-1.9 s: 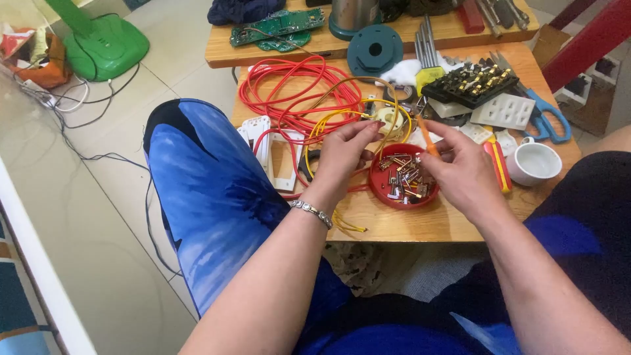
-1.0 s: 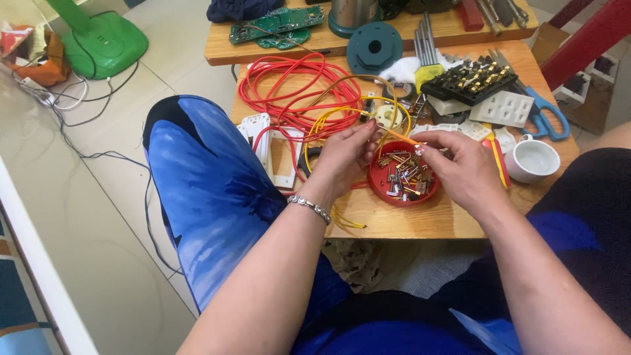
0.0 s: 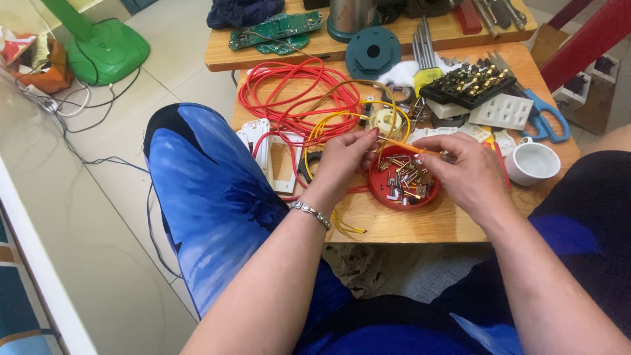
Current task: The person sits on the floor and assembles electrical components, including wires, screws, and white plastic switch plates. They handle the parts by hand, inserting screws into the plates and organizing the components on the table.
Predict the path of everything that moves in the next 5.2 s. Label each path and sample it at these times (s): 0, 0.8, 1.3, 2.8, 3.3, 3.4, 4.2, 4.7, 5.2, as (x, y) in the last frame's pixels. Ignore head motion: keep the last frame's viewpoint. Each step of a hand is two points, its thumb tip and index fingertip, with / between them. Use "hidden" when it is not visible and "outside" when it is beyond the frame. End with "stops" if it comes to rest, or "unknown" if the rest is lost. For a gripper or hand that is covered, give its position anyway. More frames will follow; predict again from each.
orange screwdriver: (408, 148) (424, 147) (421, 142) (417, 146) (417, 149) stops
left hand: (374, 132)/(373, 137) (384, 129)/(387, 132) (384, 131)/(387, 134) (384, 132)/(388, 135) (384, 134)/(387, 137) (385, 134)/(388, 137) (385, 138)/(388, 138) stops
right hand: (423, 159)/(416, 145) (432, 164)/(436, 149) (440, 144)/(437, 142) (437, 155)/(434, 159) (434, 158)/(430, 164) (436, 155)/(432, 162) (431, 161)/(430, 154) (434, 159)/(431, 158) (432, 160)/(430, 161)

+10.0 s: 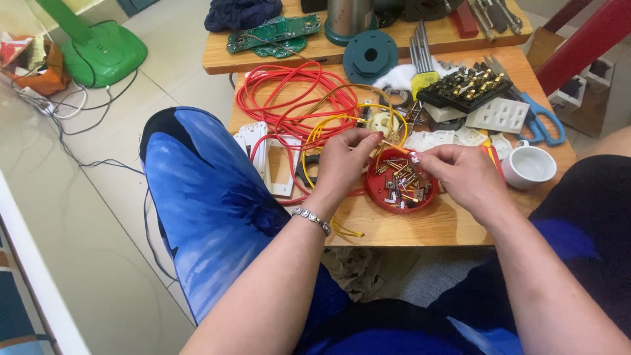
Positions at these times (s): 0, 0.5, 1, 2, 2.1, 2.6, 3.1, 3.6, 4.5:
orange screwdriver: (405, 152) (421, 136) (434, 139) (427, 139) (428, 140) (426, 140) (435, 133) (441, 142) (430, 135)
brown wire: (350, 85) (350, 85) (350, 86) (344, 83) (345, 81) (345, 82) (346, 82) (345, 87) (330, 78)
left hand: (379, 139)/(379, 136) (393, 162)/(392, 149) (381, 151)/(384, 147) (373, 153)/(374, 144) (368, 152)/(371, 141) (374, 147)/(376, 142) (393, 150)/(383, 142) (378, 154)/(377, 136) (362, 156)/(376, 146)
right hand: (422, 161)/(421, 166) (436, 145)/(435, 153) (445, 161)/(446, 135) (421, 158)/(436, 141) (421, 157)/(436, 141) (426, 156)/(441, 141) (440, 160)/(448, 135) (446, 160)/(454, 139) (444, 163)/(439, 149)

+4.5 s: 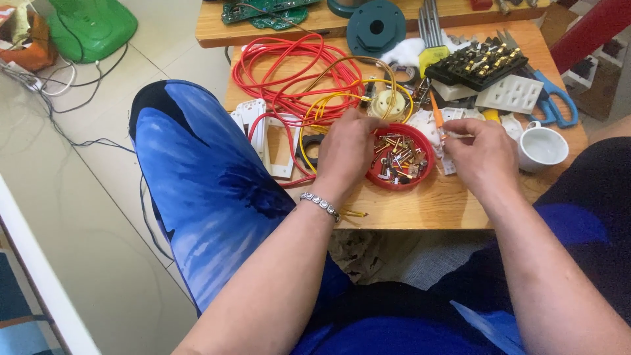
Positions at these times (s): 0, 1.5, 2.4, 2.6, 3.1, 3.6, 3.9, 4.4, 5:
orange screwdriver: (438, 116) (462, 93) hidden hidden hidden hidden hidden hidden hidden
left hand: (367, 137)/(382, 127) (398, 76)/(396, 71) (388, 71)/(384, 68) (389, 81)/(384, 68) (394, 83)/(389, 80) (397, 91)/(392, 90) (397, 88)/(392, 89) (410, 71)/(403, 72) (377, 80)/(376, 72)
right hand: (451, 146)/(447, 131) (437, 111)/(432, 104) (407, 93)/(403, 78) (399, 91)/(400, 72) (402, 92)/(394, 78) (402, 91)/(390, 88) (401, 92)/(390, 90) (401, 83)/(400, 87) (427, 84)/(423, 78)

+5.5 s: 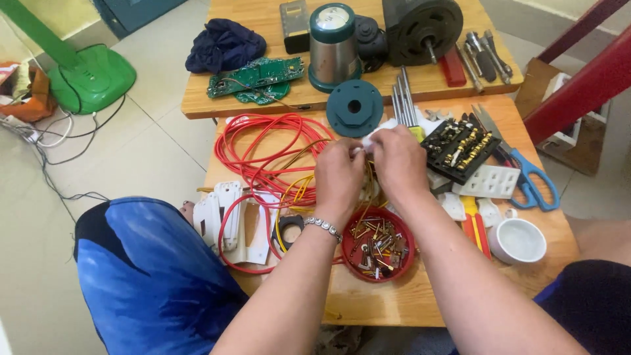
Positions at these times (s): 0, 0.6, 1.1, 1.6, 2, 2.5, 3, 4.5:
small torn piece of white cotton: hidden hidden (350, 114) (375, 168) (396, 195) (399, 190) (411, 240) (371, 250)
wad of white cotton: (376, 137) (375, 139) (381, 135) (376, 151) stops
left hand: (363, 156)/(362, 149) (361, 145)/(359, 142) (337, 121)/(341, 123) (372, 168)/(367, 155) (391, 190)/(387, 187) (392, 194)/(393, 184) (407, 236)/(406, 230) (353, 254)/(354, 248)
right hand: (375, 146)/(371, 140) (385, 144)/(380, 143) (391, 135)/(388, 118) (387, 173)/(379, 164) (405, 201)/(400, 194) (406, 197)/(399, 181) (420, 247)/(415, 229) (381, 264)/(377, 250)

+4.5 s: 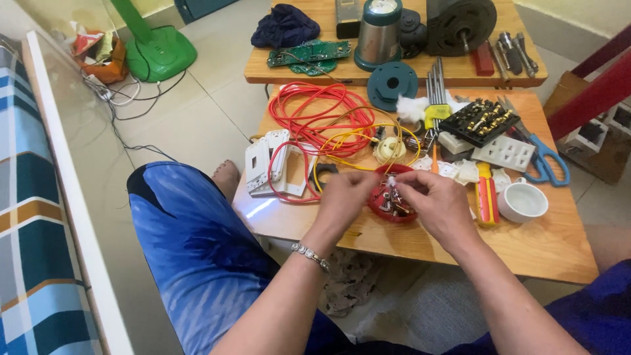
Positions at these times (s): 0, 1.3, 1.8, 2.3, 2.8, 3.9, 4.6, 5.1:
stack of white switch plates: (267, 162) (271, 155) (254, 146) (281, 130) (299, 134) (416, 216) stops
small torn piece of white cotton: (391, 181) (383, 197) (385, 197) (392, 197) (388, 183) (461, 194) (434, 202) (431, 197)
left hand: (377, 180)/(377, 182) (290, 174)/(251, 142) (275, 163)/(234, 138) (297, 158)/(258, 115) (314, 163)/(278, 118) (393, 247)/(413, 187) (394, 219)/(399, 173) (401, 239)/(402, 177)
right hand: (399, 191)/(396, 182) (388, 202)/(390, 197) (392, 203)/(393, 197) (395, 201)/(395, 199) (395, 185)/(394, 183) (468, 191)/(470, 182) (439, 211)/(440, 204) (433, 202)/(435, 196)

